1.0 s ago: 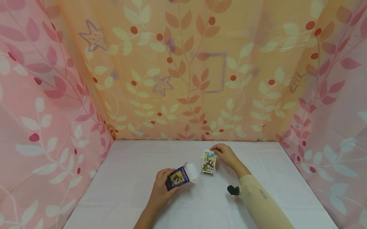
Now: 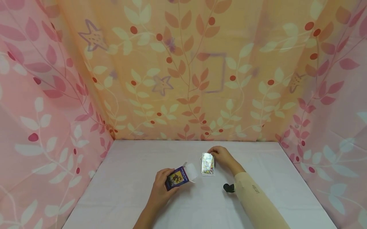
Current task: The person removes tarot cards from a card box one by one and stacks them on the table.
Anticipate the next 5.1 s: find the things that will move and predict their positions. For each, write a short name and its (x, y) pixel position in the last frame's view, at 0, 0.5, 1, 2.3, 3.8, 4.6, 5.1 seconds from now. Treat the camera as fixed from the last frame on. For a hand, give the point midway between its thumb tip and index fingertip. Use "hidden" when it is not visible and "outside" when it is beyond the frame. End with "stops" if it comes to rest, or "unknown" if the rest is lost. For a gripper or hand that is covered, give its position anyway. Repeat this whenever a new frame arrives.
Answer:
purple tarot card box: (178, 177) (177, 177) (177, 177) (177, 177) (177, 177) (180, 172) (182, 166)
left hand: (176, 180) (176, 180) (176, 180) (175, 180) (176, 179) (179, 174) (181, 169)
right hand: (210, 154) (209, 155) (209, 155) (208, 155) (209, 159) (215, 166) (221, 171)

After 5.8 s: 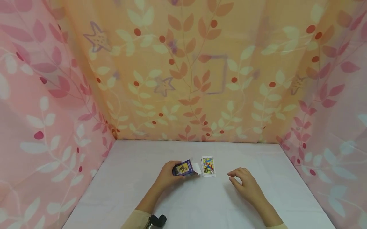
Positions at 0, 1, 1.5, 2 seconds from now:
right hand: (229, 178) (234, 185) (237, 186) (238, 186)

